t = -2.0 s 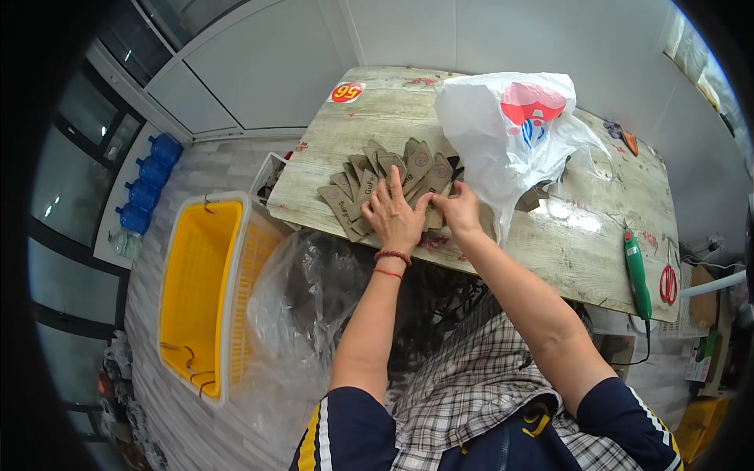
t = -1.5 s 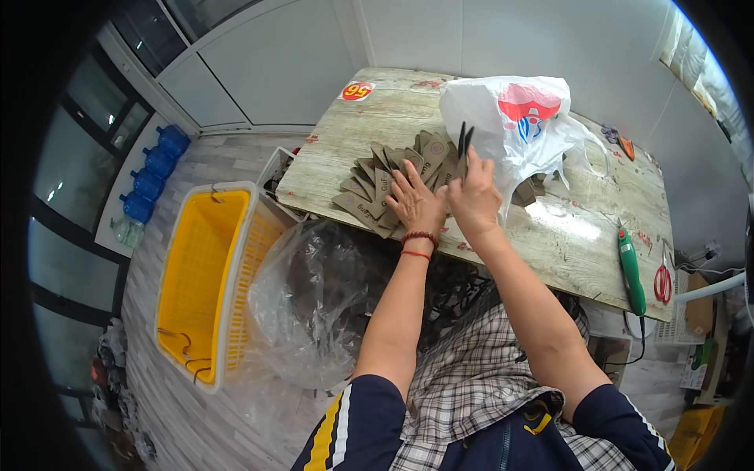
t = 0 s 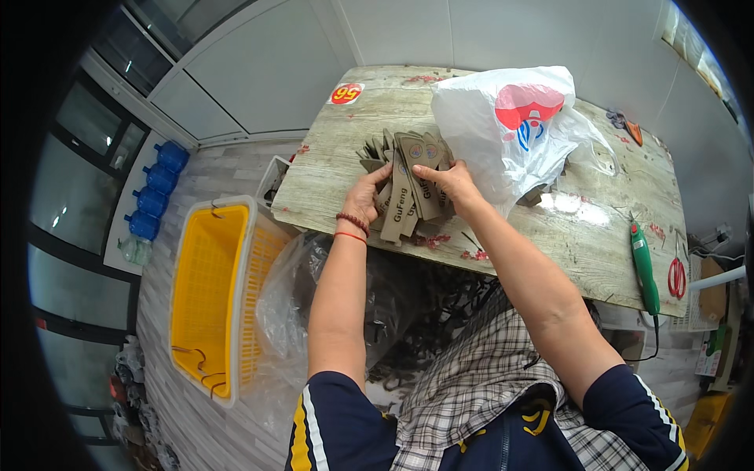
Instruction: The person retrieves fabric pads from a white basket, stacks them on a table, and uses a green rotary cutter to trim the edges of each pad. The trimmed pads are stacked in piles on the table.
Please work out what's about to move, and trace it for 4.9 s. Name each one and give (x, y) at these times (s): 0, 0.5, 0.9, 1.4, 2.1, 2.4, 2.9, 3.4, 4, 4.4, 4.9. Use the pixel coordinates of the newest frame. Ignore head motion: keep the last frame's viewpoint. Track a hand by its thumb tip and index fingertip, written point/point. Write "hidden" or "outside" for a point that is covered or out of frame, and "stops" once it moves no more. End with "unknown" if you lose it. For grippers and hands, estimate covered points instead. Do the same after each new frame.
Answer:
bunch of brown GuFeng fabric strips: (408, 184) (412, 196) (433, 207) (588, 210) (576, 225) (584, 227) (586, 228) (585, 225) (600, 240) (592, 160) (505, 143)
white plastic bag with red and blue logo: (507, 127) (507, 127) (507, 127) (507, 127) (518, 129) (529, 130) (529, 130) (529, 130) (520, 107) (499, 86) (507, 78)
left hand: (389, 163)/(400, 169) (404, 197)/(415, 192) (425, 206)/(442, 201) (595, 201)/(594, 206) (554, 187)/(547, 198) (605, 208)/(596, 206) (588, 214)/(570, 196) (582, 211)/(564, 190) (518, 142)/(529, 125) (508, 113)/(527, 86) (464, 92)/(478, 57)
right hand: (416, 169)/(445, 165) (411, 191)/(453, 168) (443, 212)/(477, 177) (607, 221)/(595, 204) (590, 223)/(604, 217) (586, 219)/(605, 224) (600, 218)/(611, 232) (599, 226)/(610, 221) (616, 246)/(615, 231) (617, 169)/(604, 147) (517, 141)/(524, 105)

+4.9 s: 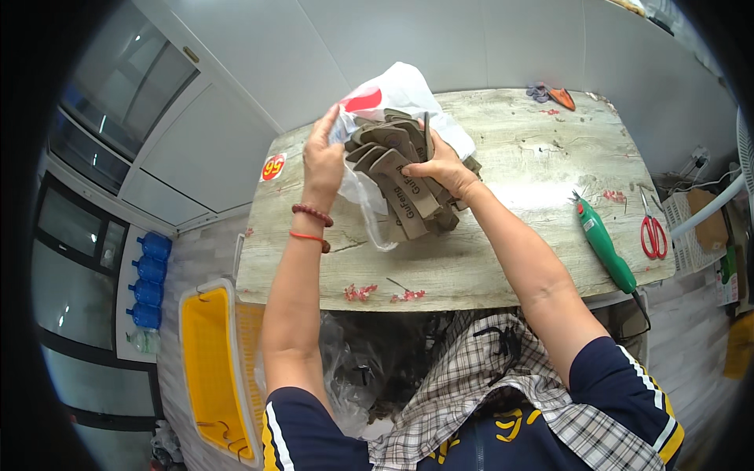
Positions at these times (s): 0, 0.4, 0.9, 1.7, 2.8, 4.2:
bunch of brown GuFeng fabric strips: (401, 174) (400, 198) (399, 196) (398, 201) (478, 201) hidden
white plastic bag with red and blue logo: (389, 106) (385, 114) (393, 125) (393, 137) (484, 161) (487, 220)
left hand: (338, 146)/(342, 105) (367, 144)/(391, 136) (368, 212)/(320, 198) (391, 213)/(394, 220) (399, 120)/(439, 88) (505, 284)/(508, 277)
right hand: (407, 171)/(413, 126) (384, 185)/(392, 150) (386, 171)/(408, 140) (488, 190)/(492, 191) (583, 102)/(547, 97) (561, 248)/(554, 249)

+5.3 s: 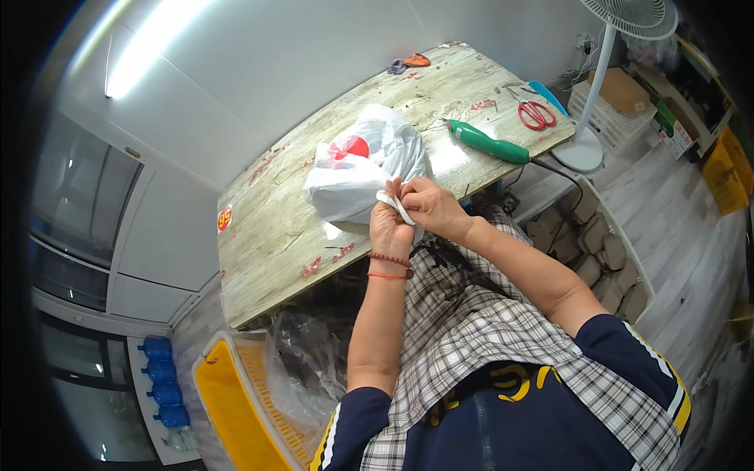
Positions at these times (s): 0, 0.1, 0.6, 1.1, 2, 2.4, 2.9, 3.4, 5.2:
white plastic bag with red and blue logo: (363, 165) (367, 163) (379, 168) (359, 173) (379, 81) (436, 58) (437, 49) stops
white basket of fabric pads: (589, 247) (589, 247) (589, 247) (589, 247) (589, 247) (589, 247) (589, 247) (582, 264) (573, 263)
left hand: (384, 186)/(394, 181) (386, 188)/(391, 185) (382, 227)/(377, 237) (328, 217)/(336, 217) (381, 127)/(388, 121) (395, 63)/(393, 55) (332, 200)/(313, 230) (336, 311)/(324, 321) (480, 365)/(520, 354)
right hand: (407, 211)/(407, 208) (418, 189)/(420, 186) (423, 153)/(423, 153) (372, 188)/(416, 181) (418, 107)/(412, 94) (459, 68)/(455, 63) (559, 119)/(570, 107) (568, 356)/(572, 359) (596, 325)/(572, 335)

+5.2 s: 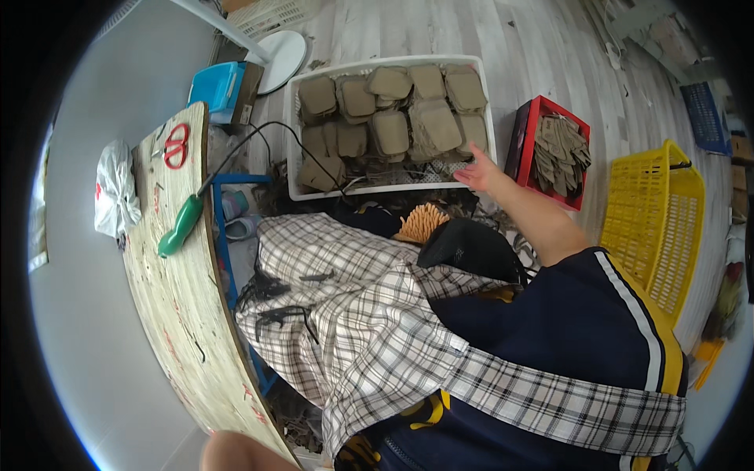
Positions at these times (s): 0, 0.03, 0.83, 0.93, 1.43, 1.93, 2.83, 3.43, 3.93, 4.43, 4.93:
stack of brown fur-lined pads: (434, 127) (434, 127) (432, 121) (429, 122) (423, 112) (423, 112) (409, 93) (131, 308) (156, 340) (161, 343) (161, 343)
left hand: outside outside (268, 267)/(270, 258) (268, 267)/(270, 259) (265, 270)/(267, 263) (269, 269)/(271, 260) (269, 260)/(270, 250) (148, 325)/(161, 281) (157, 345)/(160, 337) (160, 377)/(157, 363) (196, 396)/(201, 396)
right hand: (470, 141)/(465, 167) (467, 139)/(463, 167) (440, 128)/(435, 148) (439, 127)/(435, 147) (432, 118)/(430, 137) (435, 117)/(436, 137) (429, 83)/(430, 92) (173, 280)/(133, 296) (196, 353)/(167, 368) (367, 98)/(370, 100) (447, 141)/(458, 165)

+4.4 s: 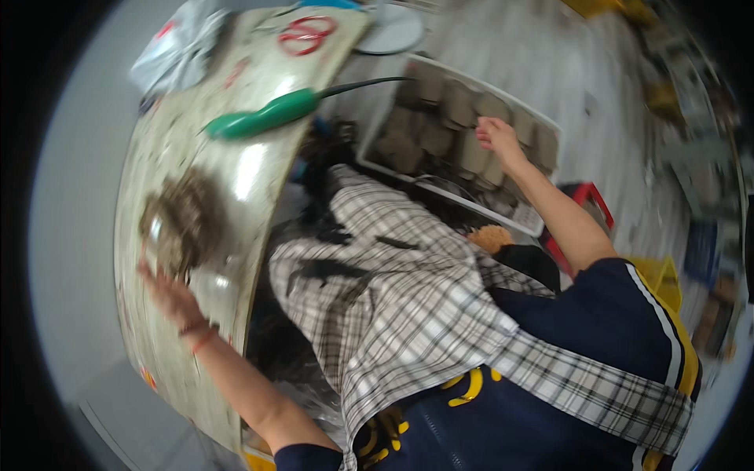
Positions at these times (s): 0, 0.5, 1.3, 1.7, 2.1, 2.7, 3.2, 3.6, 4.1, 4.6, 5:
stack of brown fur-lined pads: (179, 224) (179, 224) (179, 224) (179, 224) (179, 224) (179, 224) (179, 224) (179, 224) (185, 222) (157, 218) (154, 210)
stack of brown fur-lined pads: hidden (488, 178) (490, 182) (492, 177) (494, 175) (502, 188) (519, 180) (371, 91) (236, 160) (196, 187) (203, 178)
left hand: (149, 267)/(147, 250) (176, 308)/(176, 311) (173, 328)/(171, 330) (176, 332)/(174, 330) (179, 327)/(174, 322) (184, 320)/(178, 313) (192, 312)/(184, 308) (202, 291)/(193, 291) (233, 224)/(193, 207) (195, 223)/(161, 203) (188, 264)/(155, 254)
right hand: (486, 127)/(481, 128) (495, 184)/(490, 206) (498, 185)/(484, 195) (494, 179)/(485, 190) (495, 177)/(489, 190) (509, 185)/(509, 196) (534, 181)/(527, 184) (396, 124)/(422, 75) (264, 179)/(228, 187) (219, 238)/(185, 231) (399, 177)/(391, 157)

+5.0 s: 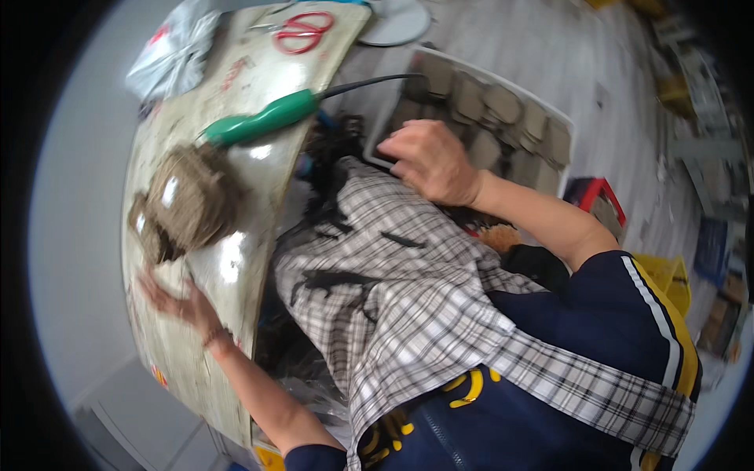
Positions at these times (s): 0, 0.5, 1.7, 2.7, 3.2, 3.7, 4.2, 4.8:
stack of brown fur-lined pads: (483, 151) (483, 161) (489, 153) (197, 264) (172, 280) (171, 265) (190, 264) (190, 264)
bundle of dark brown fabric pieces: hidden (456, 144) (456, 144) (456, 144) (456, 144) (456, 144) (456, 144) (445, 157)
left hand: (181, 273)/(146, 267) (197, 309)/(178, 310) (197, 304)/(176, 304) (266, 299)/(233, 283) (189, 283)/(191, 259) (180, 298)/(179, 286) (187, 332)/(187, 326) (190, 354)/(181, 355)
right hand: (403, 167)/(394, 145) (487, 159)/(492, 179) (490, 146)/(498, 156) (238, 266)/(175, 208) (211, 301)/(166, 274) (213, 315)/(183, 311) (490, 162)/(488, 169) (459, 155)/(457, 166)

